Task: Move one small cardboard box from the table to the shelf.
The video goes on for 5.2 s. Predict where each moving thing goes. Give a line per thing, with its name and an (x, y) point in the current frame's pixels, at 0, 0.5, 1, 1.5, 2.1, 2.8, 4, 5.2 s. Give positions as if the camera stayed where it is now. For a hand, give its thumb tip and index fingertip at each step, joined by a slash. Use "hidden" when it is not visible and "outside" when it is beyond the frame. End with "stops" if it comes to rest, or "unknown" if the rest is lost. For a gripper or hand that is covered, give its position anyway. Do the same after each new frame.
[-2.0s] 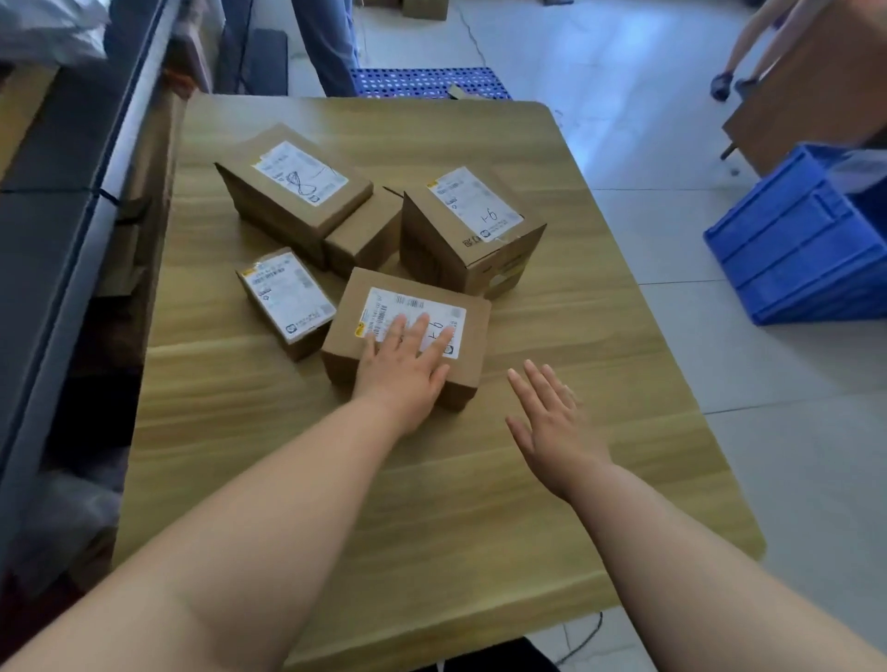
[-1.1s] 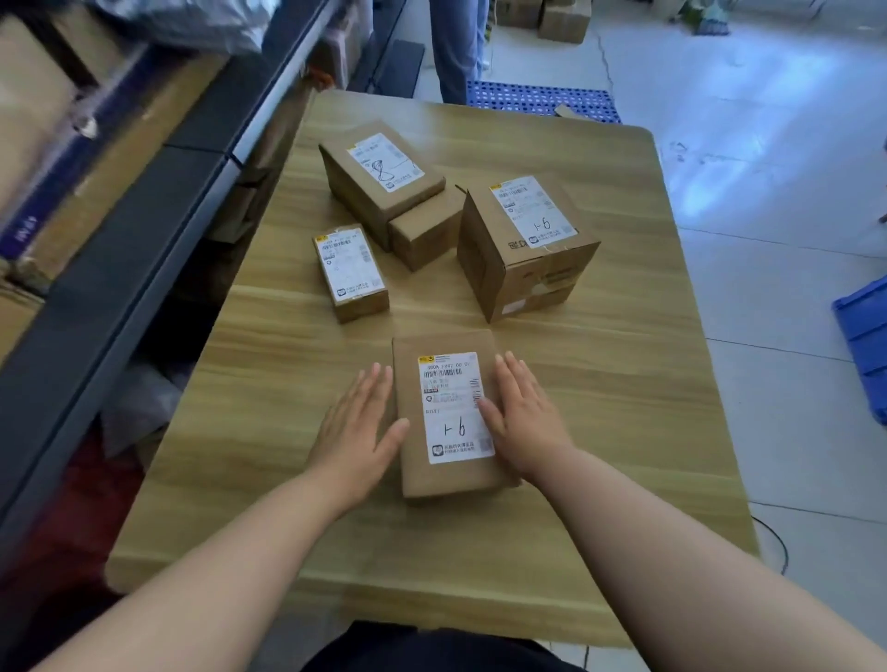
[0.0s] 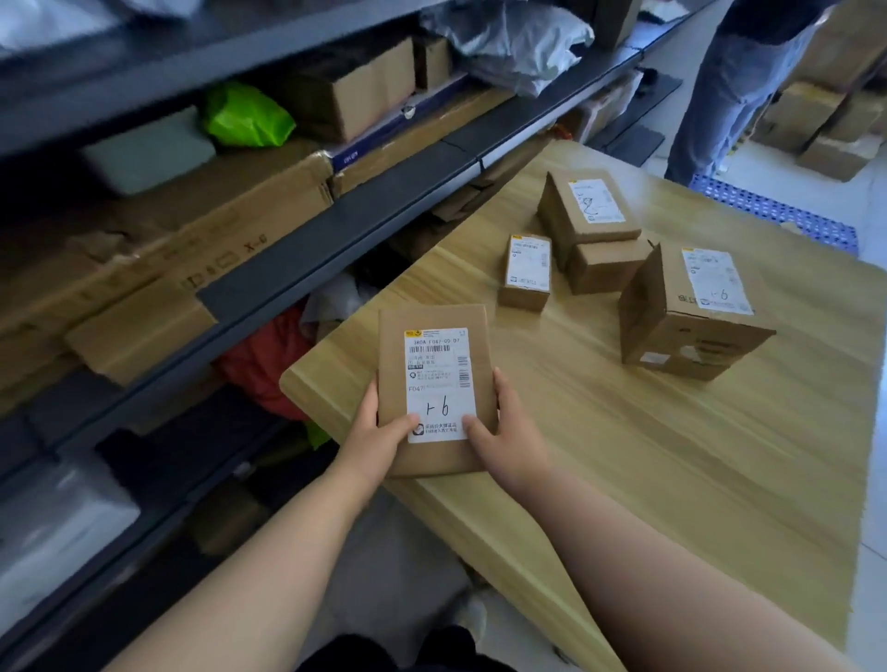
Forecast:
flat cardboard box marked 1-6: (437, 389) outside outside hidden hidden hidden hidden hidden
left hand: (423, 418)/(396, 370) (10, 637)/outside outside unknown
right hand: (462, 417)/(492, 368) (85, 576)/(103, 482) outside unknown

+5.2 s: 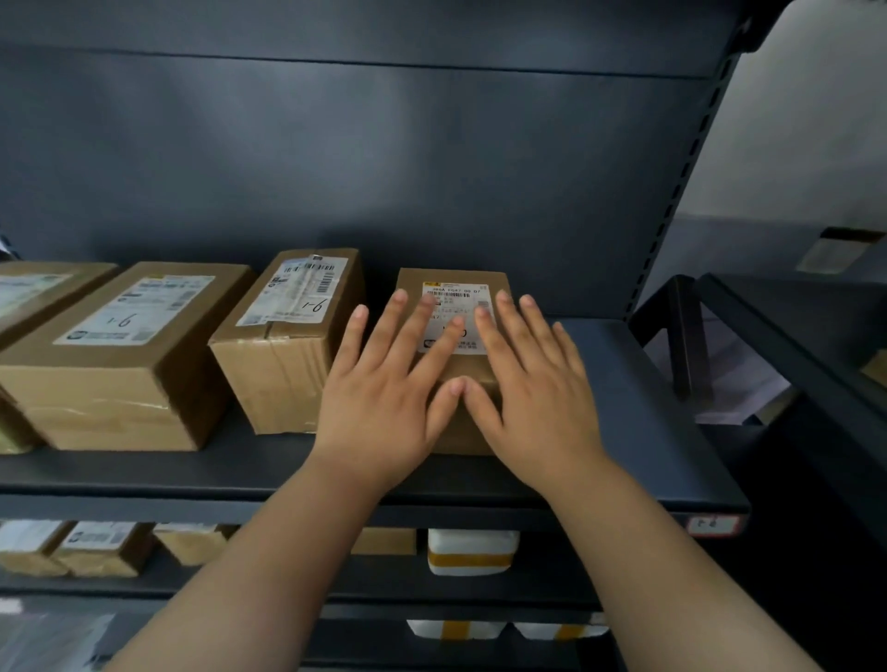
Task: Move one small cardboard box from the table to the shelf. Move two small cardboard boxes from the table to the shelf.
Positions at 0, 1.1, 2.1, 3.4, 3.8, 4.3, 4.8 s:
flat cardboard box marked 1-6: (455, 353) (388, 401) hidden hidden hidden hidden hidden
left hand: (459, 372)/(446, 320) outside/(589, 575) unknown
right hand: (463, 370)/(486, 306) outside unknown

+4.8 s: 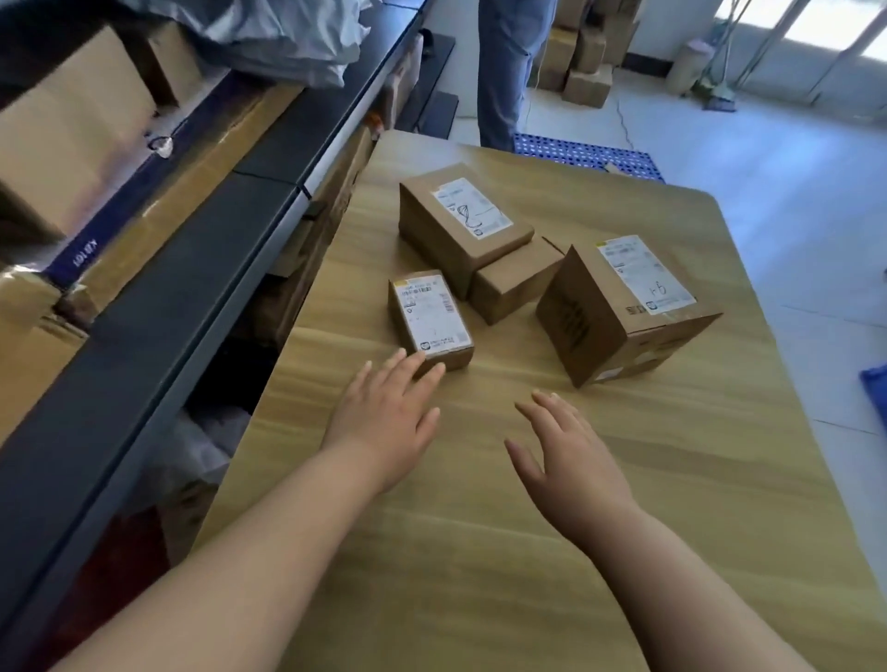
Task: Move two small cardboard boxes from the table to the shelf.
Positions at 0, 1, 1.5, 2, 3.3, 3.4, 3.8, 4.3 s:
small cardboard box with faint 1-7 label: (430, 320) (430, 320) (432, 348) (437, 377) (436, 426) (439, 433) (440, 415) (435, 396)
small cardboard box with bold 1-7 label: (517, 278) (511, 298) (531, 352) (503, 381) (504, 437) (513, 438) (515, 422) (525, 389)
left hand: (438, 397)/(442, 347) (416, 387)/(398, 329) (440, 393)/(427, 343) (438, 414)/(413, 358) (458, 475)/(419, 399) (448, 466)/(412, 404) (435, 433)/(418, 413) (475, 467)/(402, 383)
right hand: (506, 433)/(514, 386) (481, 336)/(483, 288) (504, 402)/(516, 378) (528, 413)/(539, 387) (537, 443)/(504, 393) (552, 445)/(543, 385) (519, 449)/(529, 429) (545, 434)/(550, 399)

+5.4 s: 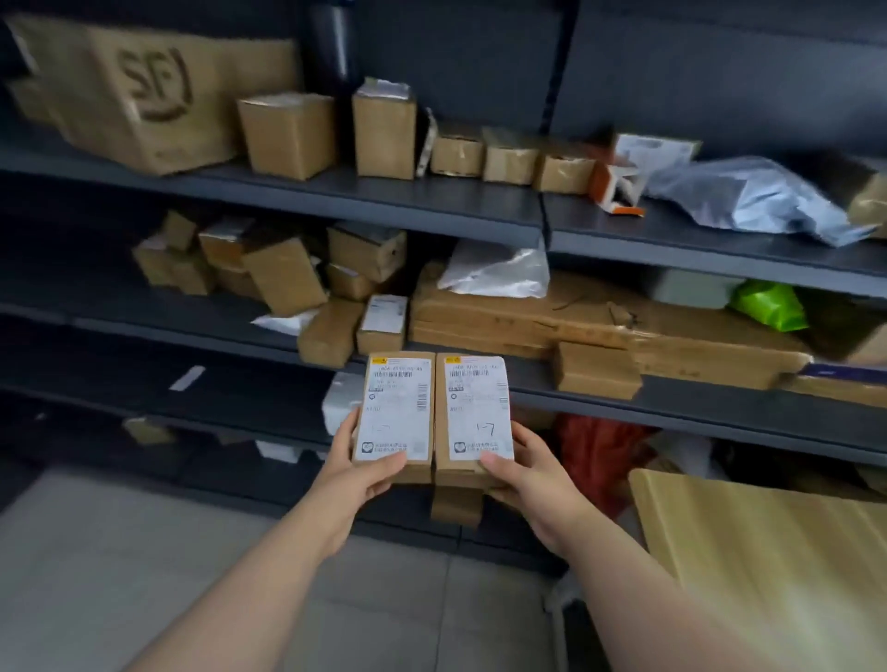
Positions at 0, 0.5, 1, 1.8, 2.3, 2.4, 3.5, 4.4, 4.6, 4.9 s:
small cardboard box with faint 1-7 label: (395, 414) outside outside outside outside outside outside outside stops
small cardboard box with bold 1-7 label: (474, 417) (70, 382) outside outside outside outside outside outside outside outside
left hand: (408, 462)/(373, 406) outside outside outside outside outside outside outside outside outside
right hand: (476, 456)/(497, 421) (54, 416)/(93, 375) outside outside outside outside outside outside outside outside

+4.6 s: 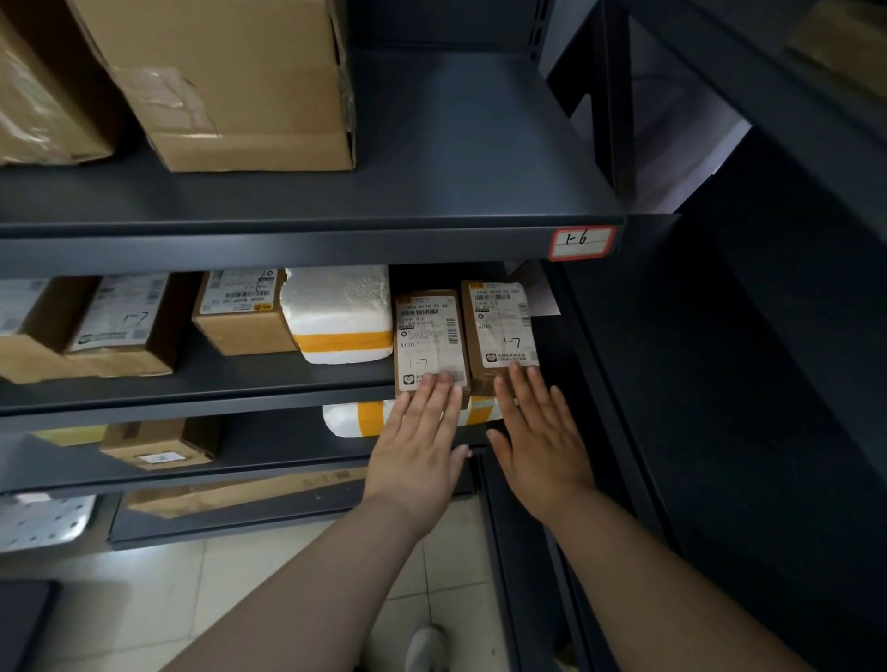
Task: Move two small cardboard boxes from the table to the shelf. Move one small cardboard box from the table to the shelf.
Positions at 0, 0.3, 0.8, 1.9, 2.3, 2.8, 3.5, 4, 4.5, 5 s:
small cardboard box with faint 1-7 label: (430, 345) (430, 323) (428, 305) (428, 317) (428, 317) hidden hidden hidden hidden hidden
small cardboard box with bold 1-7 label: (500, 334) (494, 313) (493, 301) (495, 305) (495, 305) hidden hidden hidden hidden hidden
left hand: (466, 433)/(451, 370) (468, 398)/(449, 345) (467, 368)/(446, 315) (337, 592)/(389, 493) outside unknown
right hand: (493, 429)/(505, 375) (490, 385)/(498, 332) (490, 361)/(497, 310) (364, 607)/(415, 514) outside unknown

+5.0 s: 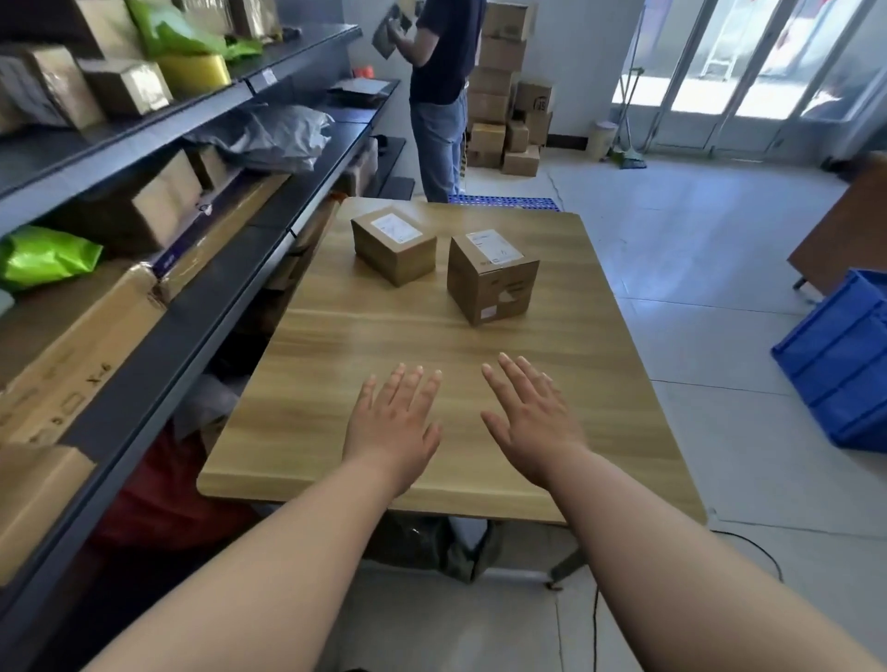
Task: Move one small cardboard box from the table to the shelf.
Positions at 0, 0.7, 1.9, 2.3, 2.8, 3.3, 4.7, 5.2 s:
cube-shaped printed cardboard box marked 1-6: (492, 276) (492, 276) (495, 267) (469, 298) (441, 335) (440, 359) outside hidden
left hand: (440, 412)/(435, 358) (389, 290)/(393, 260) (486, 280)/(488, 259) (459, 306)/(449, 286) (416, 340)/(410, 311) (389, 341)/(379, 339) outside unknown
right hand: (483, 404)/(488, 356) (431, 302)/(443, 271) (517, 262)/(536, 253) (488, 299)/(510, 289) (458, 343)/(488, 325) (471, 348)/(492, 348) outside unknown

